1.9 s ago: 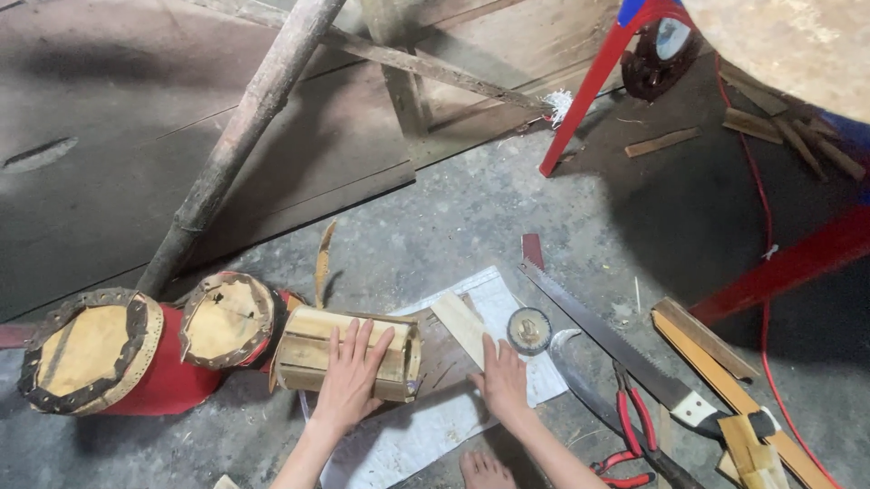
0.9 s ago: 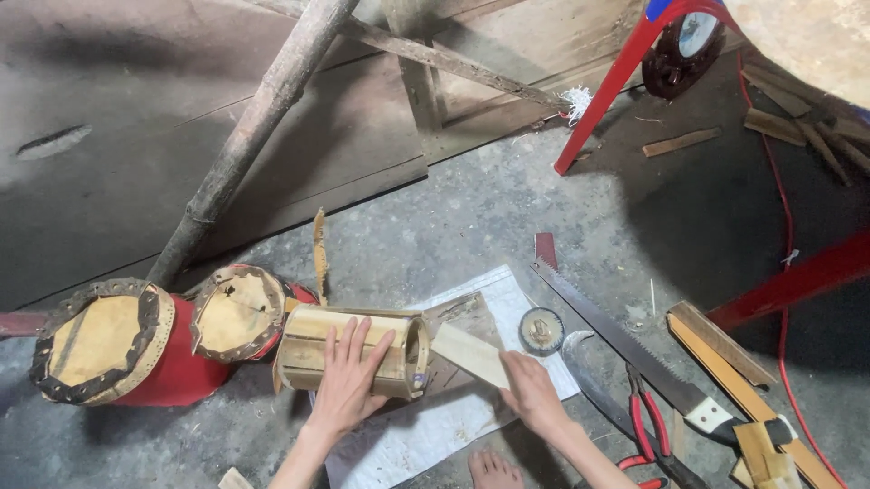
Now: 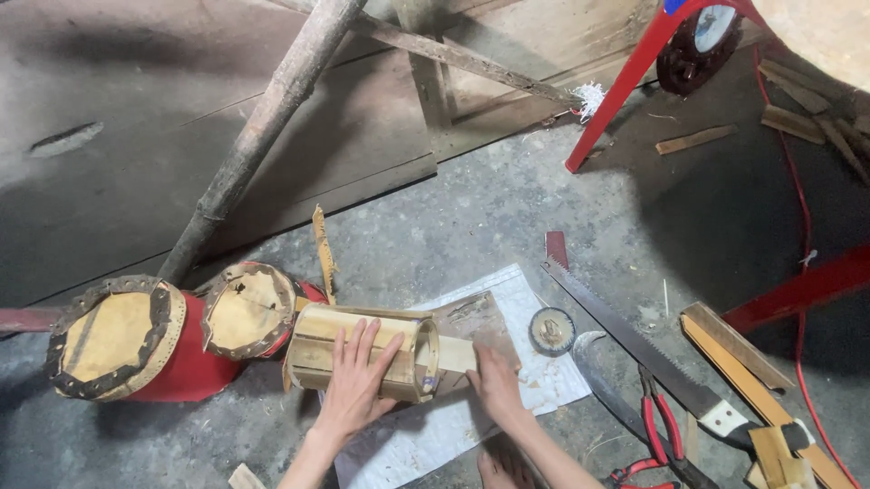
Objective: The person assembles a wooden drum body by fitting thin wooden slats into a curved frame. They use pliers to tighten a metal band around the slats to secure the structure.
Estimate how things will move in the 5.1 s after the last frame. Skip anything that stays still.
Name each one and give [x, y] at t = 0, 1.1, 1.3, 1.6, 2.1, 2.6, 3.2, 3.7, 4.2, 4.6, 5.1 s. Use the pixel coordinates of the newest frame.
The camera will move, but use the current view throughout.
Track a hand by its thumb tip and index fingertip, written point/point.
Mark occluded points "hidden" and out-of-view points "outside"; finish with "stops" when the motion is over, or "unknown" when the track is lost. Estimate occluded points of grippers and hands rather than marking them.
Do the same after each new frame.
right hand: [470, 372]/[476, 343] [454, 361]/[445, 343] [454, 362]/[447, 343] [451, 363]/[447, 341] [445, 369]/[443, 340] [449, 367]/[438, 341] [451, 368]/[441, 340] [449, 366]/[443, 350] [439, 382]/[433, 356] [468, 389]/[461, 363] [660, 483]/[663, 458]

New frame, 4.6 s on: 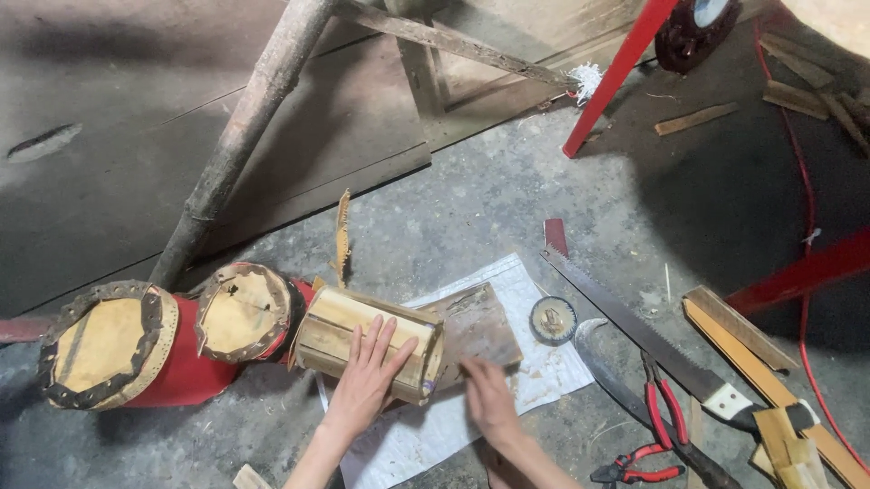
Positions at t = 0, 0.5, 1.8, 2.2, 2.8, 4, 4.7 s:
dark metal hammer: hidden outside hidden [482, 392] [453, 384] stops
right hand: [470, 383]/[462, 357] [667, 472]/[671, 448] [487, 461]/[489, 443] [482, 410]/[483, 385] [454, 398]/[457, 373] stops

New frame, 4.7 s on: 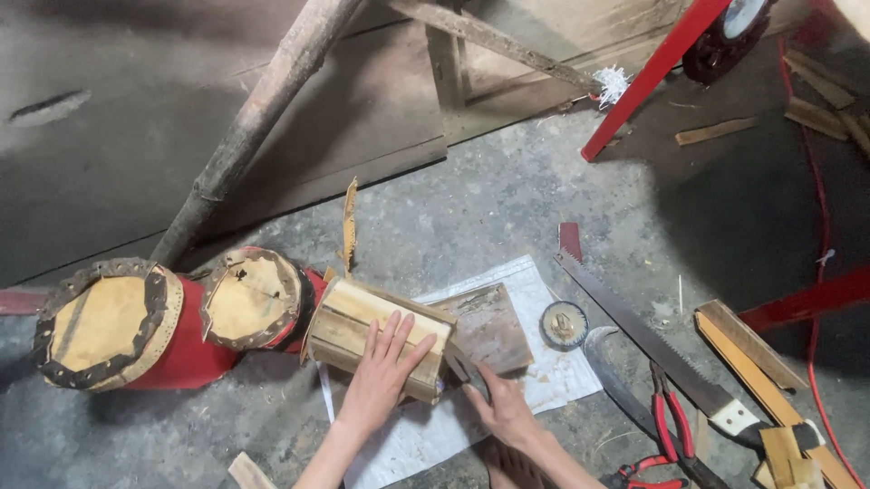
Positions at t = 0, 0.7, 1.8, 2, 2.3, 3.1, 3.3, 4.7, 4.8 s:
dark metal hammer: [470, 374] [507, 388] [629, 473] stops
left hand: [401, 376]/[432, 334] [399, 375]/[431, 335] [411, 393]/[438, 332] [412, 393]/[439, 332] [409, 392]/[434, 329] [405, 394]/[426, 328] [405, 394]/[428, 329] [397, 402]/[413, 339] [397, 403]/[413, 340]
right hand: [469, 391]/[466, 369] [507, 407]/[507, 378] [489, 379]/[481, 368] [467, 364]/[458, 361] [458, 360]/[454, 358] [462, 351]/[451, 350] [461, 354]/[453, 348] [450, 353]/[445, 345] [447, 356]/[445, 344]

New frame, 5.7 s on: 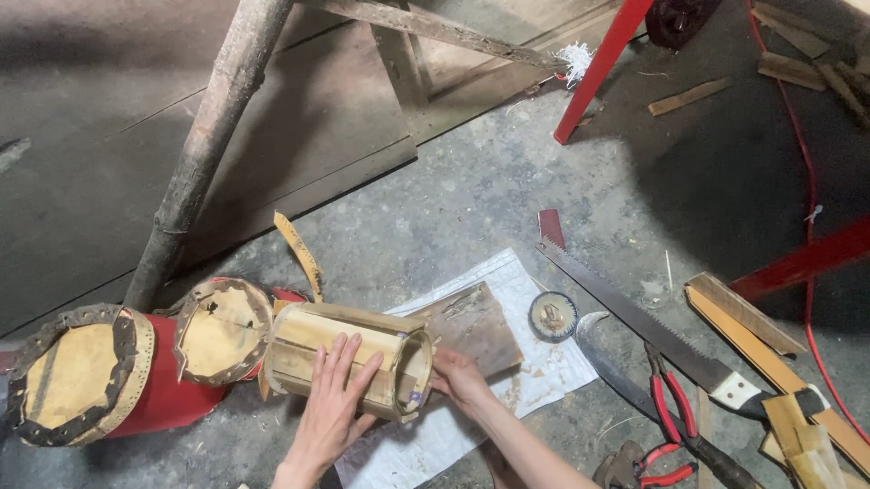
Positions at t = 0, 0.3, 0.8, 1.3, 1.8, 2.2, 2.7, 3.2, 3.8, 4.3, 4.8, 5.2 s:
wooden slatted drum body: [348, 360] [349, 360] [349, 360] [352, 360] [354, 358] [355, 358] [351, 356] [351, 356] [358, 359] stops
left hand: [373, 418]/[379, 354] [372, 418]/[378, 353] [373, 416]/[377, 351] [378, 417]/[389, 352] [382, 413]/[394, 349] [382, 412]/[395, 345] [376, 414]/[393, 347] [379, 414]/[394, 347] [386, 416]/[401, 348] [389, 414]/[405, 347] [391, 413]/[406, 347] [387, 415]/[396, 352]
right hand: [434, 360]/[425, 353] [438, 355]/[428, 353] [440, 356]/[434, 358] [440, 357]/[434, 363] [448, 365]/[439, 352] [441, 364]/[438, 352] [433, 387]/[438, 346] [434, 387]/[441, 347] [436, 378]/[437, 341] [438, 378]/[443, 335] [444, 373]/[441, 341] [450, 364]/[444, 348]

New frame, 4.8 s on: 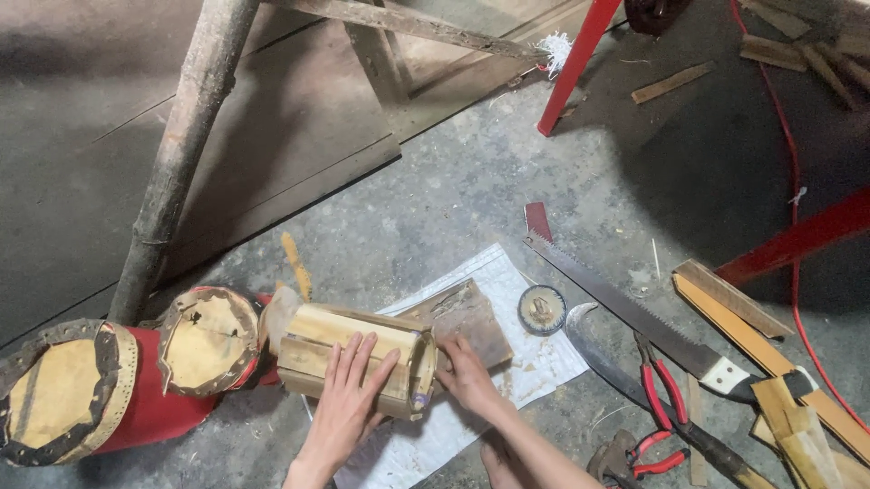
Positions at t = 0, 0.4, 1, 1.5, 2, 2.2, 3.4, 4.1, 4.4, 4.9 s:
wooden slatted drum body: [356, 360] [355, 363] [358, 365] [363, 366] [363, 369] [360, 381] [344, 426] [319, 416] [299, 430] [306, 434]
left hand: [383, 416]/[395, 350] [380, 418]/[385, 355] [382, 418]/[397, 360] [292, 353]/[267, 327] [286, 360]/[281, 347] [271, 390]/[271, 377] [302, 439]/[322, 427] [275, 436]/[294, 419] [216, 444]/[254, 406] [237, 447]/[270, 409]
right hand: [437, 373]/[434, 341] [443, 364]/[436, 347] [432, 370]/[431, 366] [434, 372]/[433, 372] [435, 375]/[433, 371] [438, 381]/[433, 371] [331, 387]/[334, 375] [323, 381]/[330, 366] [326, 378]/[314, 361] [328, 381]/[328, 381]

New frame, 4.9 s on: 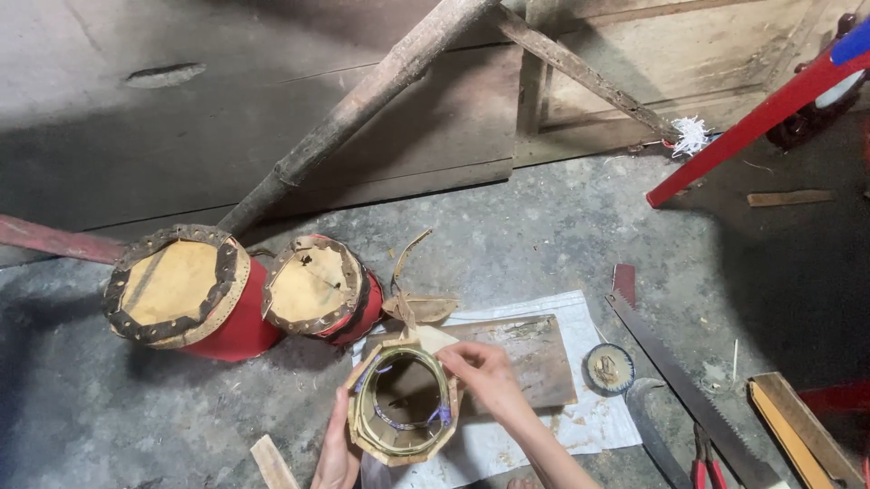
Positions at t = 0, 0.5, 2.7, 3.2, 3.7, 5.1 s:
wooden slatted drum body: [404, 401] [400, 401] hidden hidden hidden [401, 370]
pale wooden slat: [438, 341] [438, 341] [464, 353] [495, 361] [538, 351] [469, 356]
right hand: [442, 359]/[437, 359] [438, 357]/[436, 366] [490, 382]/[494, 343] [526, 394]/[515, 390] [561, 374]/[519, 375] [472, 391]/[464, 335]

